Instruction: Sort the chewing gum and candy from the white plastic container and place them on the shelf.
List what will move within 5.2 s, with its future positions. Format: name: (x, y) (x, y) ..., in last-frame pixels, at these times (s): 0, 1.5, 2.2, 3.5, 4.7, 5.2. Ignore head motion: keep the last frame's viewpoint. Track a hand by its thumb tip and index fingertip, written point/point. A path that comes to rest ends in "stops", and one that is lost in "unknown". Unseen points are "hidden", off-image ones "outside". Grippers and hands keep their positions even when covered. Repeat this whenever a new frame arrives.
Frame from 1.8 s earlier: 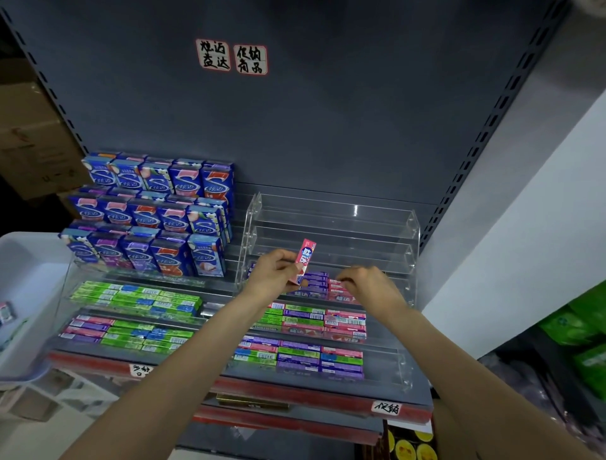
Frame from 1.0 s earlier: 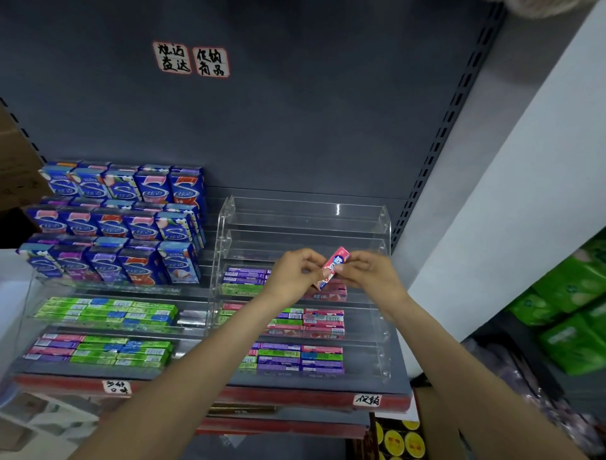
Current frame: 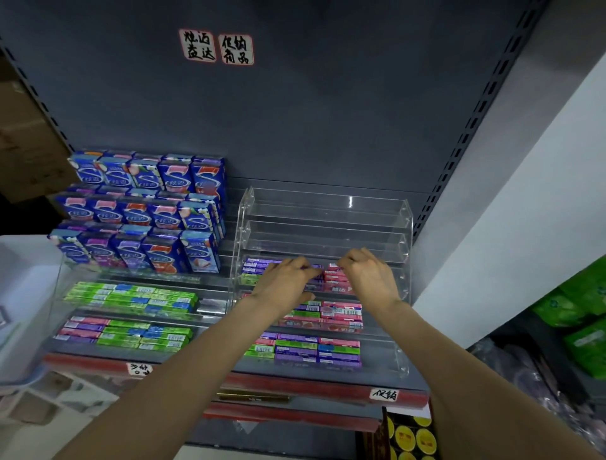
left hand: (314, 291)/(323, 262) outside outside (10, 320)/(10, 314) outside outside
right hand: (363, 296)/(346, 276) outside (9, 339)/(16, 317) (23, 323)/(56, 301) outside outside

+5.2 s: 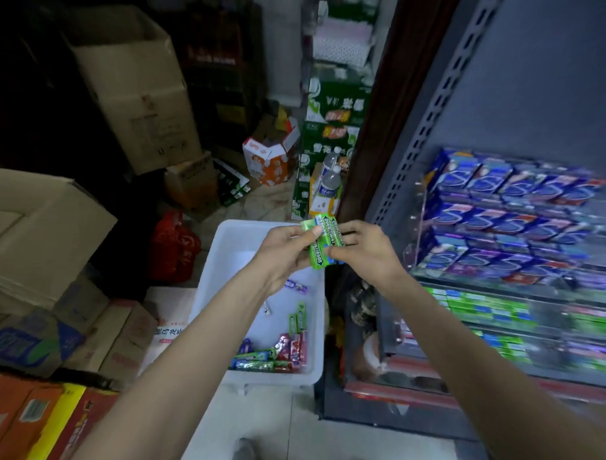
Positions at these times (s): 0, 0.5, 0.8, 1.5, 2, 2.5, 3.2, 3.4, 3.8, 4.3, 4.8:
green and blue gum pack: (329, 235) (484, 241) (568, 237) outside outside (600, 246) outside stops
green and blue gum pack: (323, 240) (478, 247) (561, 244) outside outside outside outside outside outside (604, 246) outside
green and blue gum pack: (318, 244) (463, 250) (539, 246) outside outside outside outside outside outside outside outside
green gum pack: (313, 245) (462, 259) (537, 250) outside outside outside outside outside outside outside outside
left hand: (322, 232)/(327, 235) (519, 239)/(464, 249) (573, 234)/(556, 240) outside outside outside outside outside outside outside outside
right hand: (322, 249)/(329, 233) (473, 265)/(467, 252) (562, 257)/(547, 242) outside outside outside/(603, 242) outside outside outside outside outside

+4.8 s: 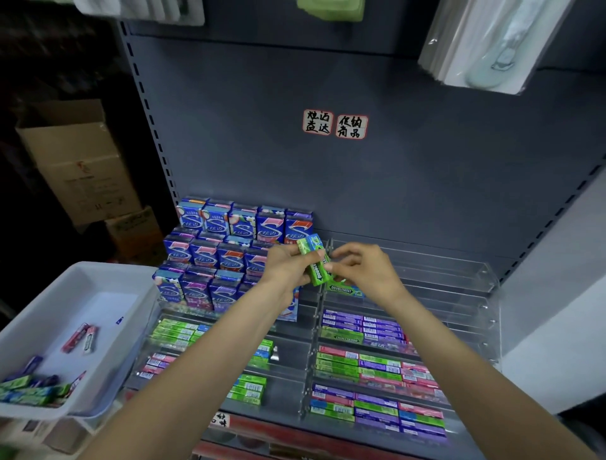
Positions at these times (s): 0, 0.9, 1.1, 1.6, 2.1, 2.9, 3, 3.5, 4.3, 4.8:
green and blue gum pack: (320, 256) (354, 276) (341, 283) (336, 283) (347, 288) stops
green gum pack: (311, 262) (312, 263) (306, 264) (302, 265) (338, 278) (347, 283) (347, 283) (347, 284) (299, 286) (299, 286)
left hand: (324, 252)/(323, 251) (318, 254)/(320, 250) (312, 255)/(314, 251) (309, 256)/(312, 251) (354, 278)/(335, 258) (334, 298)/(322, 269) (335, 297)/(325, 272) (336, 291)/(324, 268) (64, 316)/(69, 318) (41, 344)/(48, 335)
right hand: (321, 265)/(327, 259) (352, 276)/(364, 271) (342, 285)/(343, 274) (344, 289)/(341, 282) (342, 264)/(336, 253) (367, 293)/(362, 287) (364, 294)/(361, 289) (358, 300)/(353, 284) (99, 311)/(93, 308) (78, 335)/(95, 317)

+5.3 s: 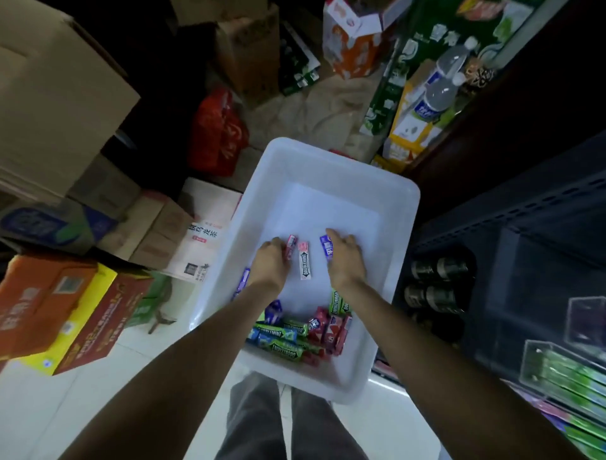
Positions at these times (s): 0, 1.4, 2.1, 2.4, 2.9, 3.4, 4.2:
pink watermelon gum pack: (318, 323) (321, 316) (330, 256) (453, 263) outside outside outside
purple gum pack: (327, 247) (280, 273) (294, 266) (401, 266) outside outside outside
pink gum pack: (290, 248) (269, 271) (281, 266) hidden hidden hidden hidden
left hand: (285, 257)/(281, 251) (287, 276)/(283, 275) (300, 269)/(303, 268) (415, 274)/(420, 277) outside unknown
right hand: (337, 261)/(329, 231) (319, 318)/(311, 296) (338, 273)/(340, 268) (469, 290)/(459, 267) unknown

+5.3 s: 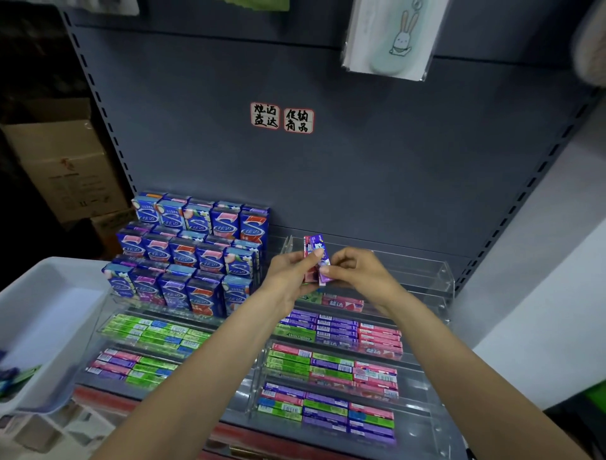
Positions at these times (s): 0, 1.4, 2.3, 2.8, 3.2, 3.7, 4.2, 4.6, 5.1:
purple gum pack: (319, 259) (335, 286) (336, 290) (341, 287) stops
white and pink gum pack: hidden (305, 272) (312, 275) (331, 280) (357, 276) (340, 294) stops
pink gum pack: (309, 259) (291, 272) (299, 274) (317, 276) (310, 271) (304, 276) (305, 276) (309, 276) (352, 271)
left hand: (323, 251)/(324, 257) (306, 275)/(299, 268) (313, 278)/(308, 271) (332, 280)/(328, 271) (321, 273)/(318, 270) (315, 277)/(313, 273) (317, 277)/(305, 266) (313, 273)/(311, 266) (327, 286)/(324, 266)
right hand: (319, 269)/(325, 266) (358, 290)/(356, 286) (352, 287)/(350, 285) (337, 269)/(335, 257) (365, 277)/(364, 268) (354, 291)/(345, 282) (349, 290)/(341, 282) (348, 286)/(342, 281) (360, 276)/(359, 266)

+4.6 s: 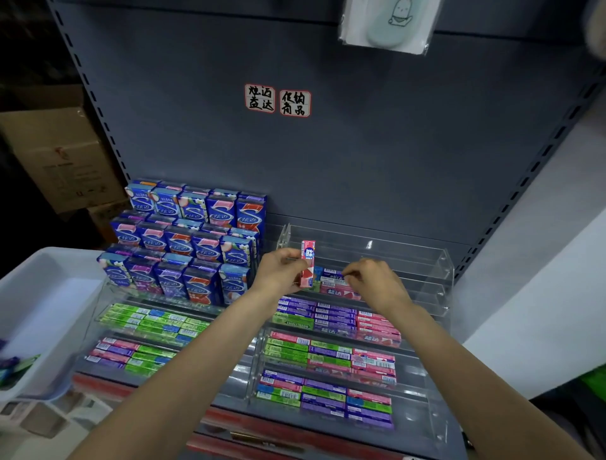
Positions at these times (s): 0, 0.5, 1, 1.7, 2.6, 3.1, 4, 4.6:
pink gum pack: (307, 264) (351, 259) (337, 276) (334, 276) hidden hidden hidden hidden
green Doublemint gum pack: hidden hidden hidden hidden hidden hidden (2, 344) outside
green and blue gum pack: hidden hidden hidden hidden hidden (1, 358) (40, 337) outside
left hand: (311, 261)/(309, 254) (325, 274)/(322, 254) (315, 290)/(323, 264) (316, 278)/(319, 260) outside outside outside/(10, 336) outside
right hand: (346, 274)/(341, 269) (358, 264)/(357, 254) (350, 273)/(345, 264) (338, 274)/(341, 266) outside (9, 350)/(21, 339) (39, 344)/(50, 340) (1, 272)/(3, 264)

